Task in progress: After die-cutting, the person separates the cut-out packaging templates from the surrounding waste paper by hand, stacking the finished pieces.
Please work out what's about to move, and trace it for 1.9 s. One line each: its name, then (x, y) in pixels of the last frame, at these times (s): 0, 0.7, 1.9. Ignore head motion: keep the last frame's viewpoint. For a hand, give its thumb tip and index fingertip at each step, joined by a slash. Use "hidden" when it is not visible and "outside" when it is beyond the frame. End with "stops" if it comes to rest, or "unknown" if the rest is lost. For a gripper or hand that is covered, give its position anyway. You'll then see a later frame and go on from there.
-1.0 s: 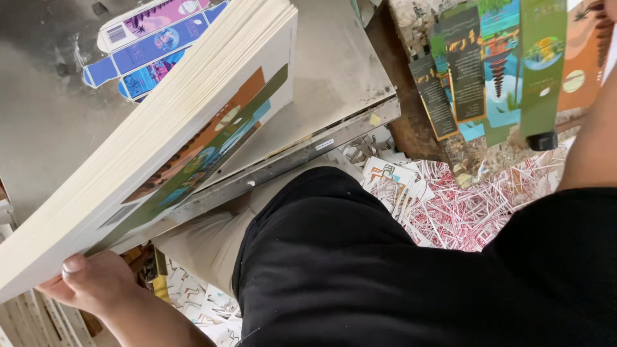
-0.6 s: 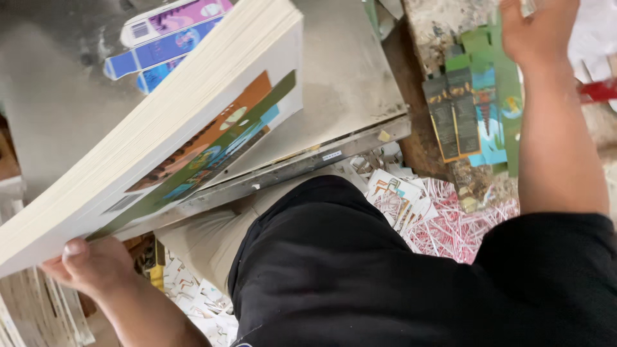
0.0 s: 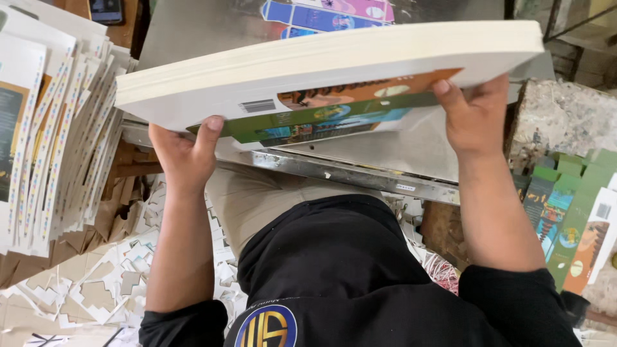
thick stack of printed die-cut sheets: (328, 96) (357, 154) (356, 193)
left hand: (219, 120)/(209, 106) (238, 147)/(245, 168) (278, 154)/(287, 174)
right hand: (440, 84)/(448, 56) (453, 160)/(453, 137) (367, 174)/(372, 174)

